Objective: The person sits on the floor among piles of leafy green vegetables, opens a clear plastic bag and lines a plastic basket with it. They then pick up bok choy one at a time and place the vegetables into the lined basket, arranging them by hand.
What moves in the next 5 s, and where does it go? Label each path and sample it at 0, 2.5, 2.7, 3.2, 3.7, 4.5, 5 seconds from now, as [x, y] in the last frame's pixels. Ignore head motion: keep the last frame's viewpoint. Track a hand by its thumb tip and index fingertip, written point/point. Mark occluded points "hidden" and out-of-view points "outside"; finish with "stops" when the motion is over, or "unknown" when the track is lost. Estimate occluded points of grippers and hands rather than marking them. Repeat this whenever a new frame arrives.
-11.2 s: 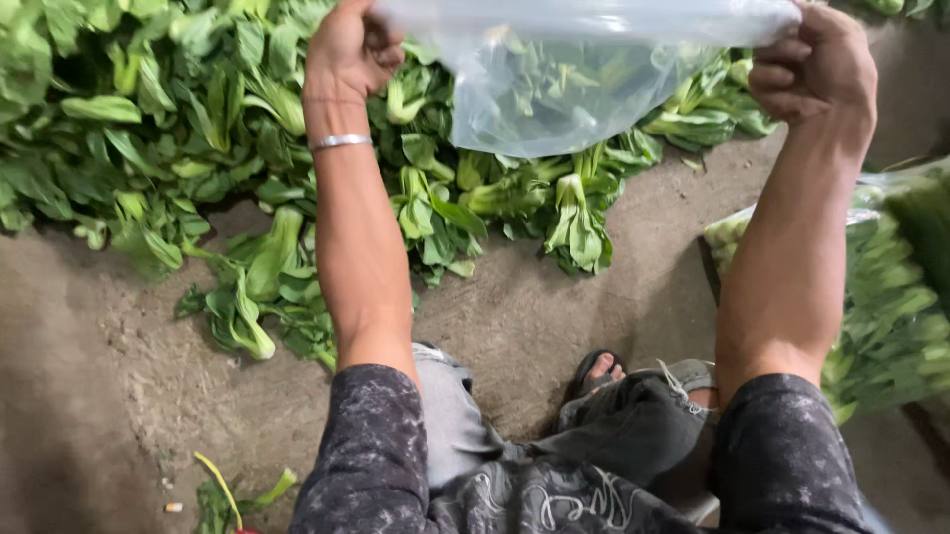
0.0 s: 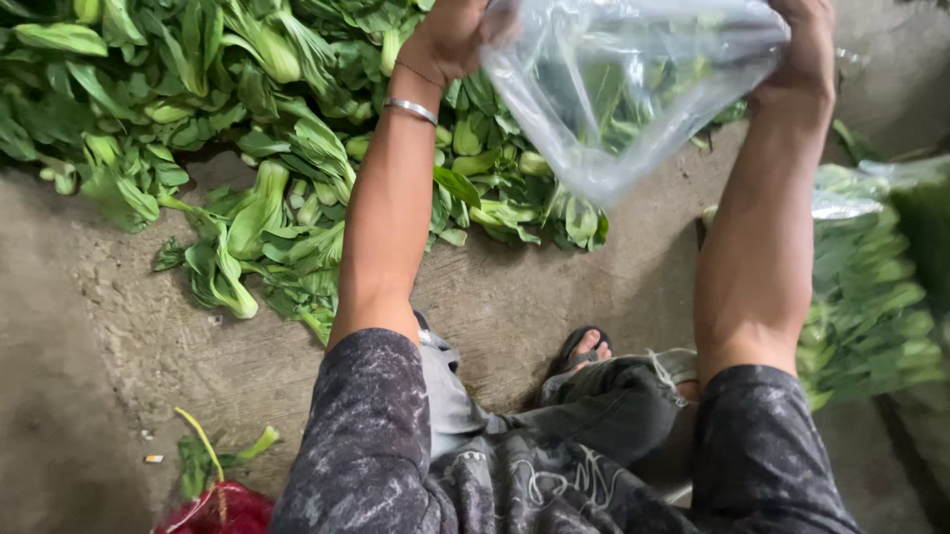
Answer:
clear plastic bag: [623, 82] [590, 38] [589, 73] [601, 73] [561, 128] [591, 144] [573, 144]
left hand: [517, 9]/[509, 8] [485, 35]/[465, 24] [485, 107]/[461, 106] [448, 83]/[459, 99] [446, 98]/[425, 97] [418, 94]/[396, 131] [397, 101]/[381, 87]
right hand: outside [718, 18]/outside [699, 38]/[701, 21] [730, 59]/[734, 63] [661, 168]/[682, 153] [703, 189]/[724, 229] [681, 243]/[677, 233]

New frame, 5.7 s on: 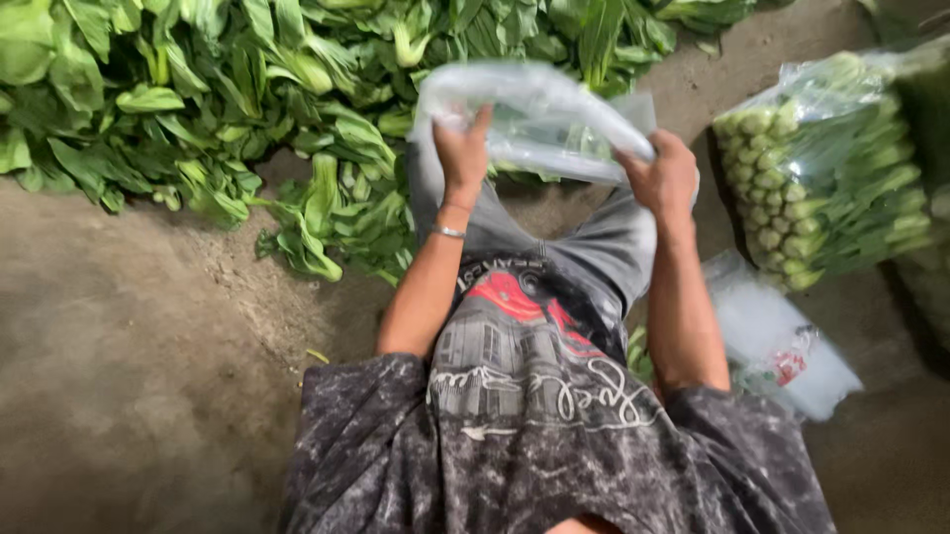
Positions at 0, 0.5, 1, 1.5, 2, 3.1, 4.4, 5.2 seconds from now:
clear plastic bag: [542, 122] [565, 104] [593, 104] [592, 129] [571, 126] [561, 186] [564, 191] [539, 184]
left hand: [486, 98]/[459, 87] [414, 103]/[411, 91] [489, 134]/[489, 101] [499, 92]/[504, 70] [471, 137]/[452, 114] [456, 207]/[452, 192] [465, 196]/[455, 185] [426, 198]/[410, 184]
right hand: [622, 146]/[648, 138] [721, 97]/[741, 109] [732, 89]/[765, 78] [710, 111]/[750, 80] [675, 136]/[664, 136] [671, 202]/[689, 194] [669, 194]/[680, 182] [666, 212]/[685, 196]

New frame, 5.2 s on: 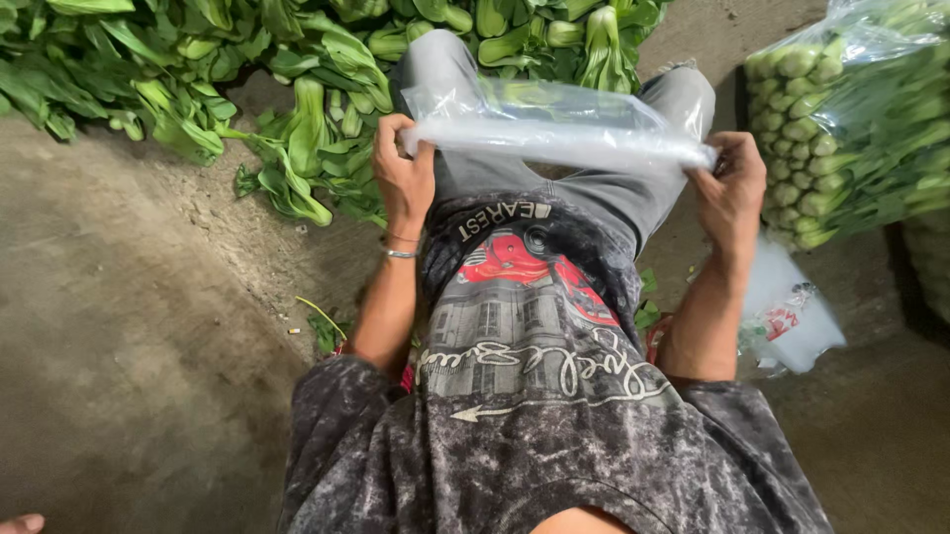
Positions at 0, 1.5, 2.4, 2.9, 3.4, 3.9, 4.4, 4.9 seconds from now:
clear plastic bag: [552, 126] [575, 93] [566, 68] [641, 93] [619, 157] [609, 149] [614, 157] [603, 171]
left hand: [427, 137]/[409, 120] [438, 31]/[393, 15] [472, 30]/[446, 19] [649, 26]/outside [627, 113]/[616, 98] [591, 111]/[592, 87] [589, 144]/[566, 109] [562, 183]/[545, 160]
right hand: [685, 162]/[707, 146] [739, 110]/[779, 81] [682, 117]/[698, 101] [643, 71]/[664, 43] [628, 176]/[639, 165] [634, 128]/[647, 131] [621, 159]/[668, 139] [581, 192]/[623, 177]

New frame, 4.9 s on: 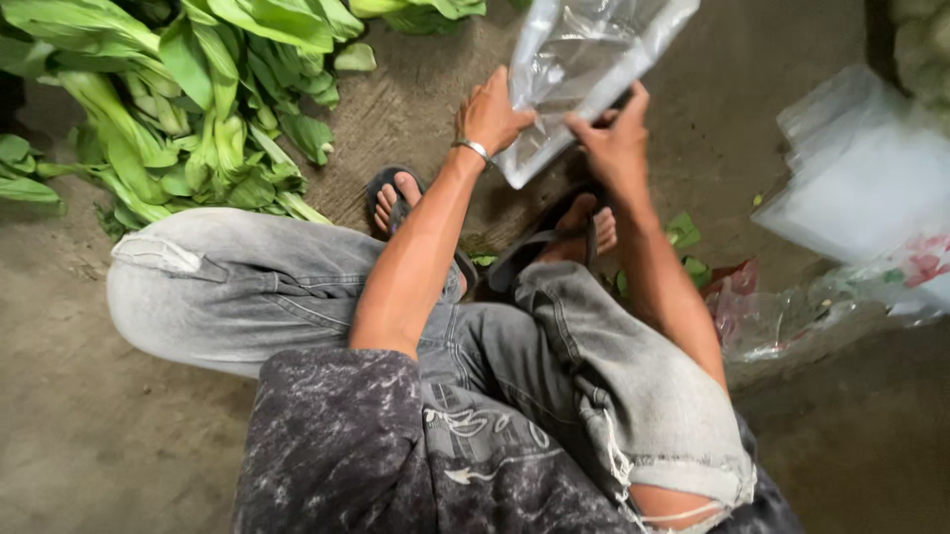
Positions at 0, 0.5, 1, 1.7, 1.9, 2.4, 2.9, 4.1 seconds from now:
clear plastic bag: [591, 71] [592, 68] [604, 58] [608, 30] [590, 46] [555, 45] stops
bok choy head: outside outside outside outside outside outside [369, 34] [440, 68]
left hand: [543, 100]/[512, 70] [530, 113]/[505, 70] [544, 112]/[545, 59] [540, 99]/[554, 30] [412, 19]/outside [431, 49]/outside [398, 7]/outside [493, 61]/[435, 23]
right hand: [573, 108]/[637, 64] [553, 127]/[639, 74] [567, 119]/[609, 72] [564, 134]/[575, 67] [574, 51]/outside outside outside [485, 57]/[492, 34]

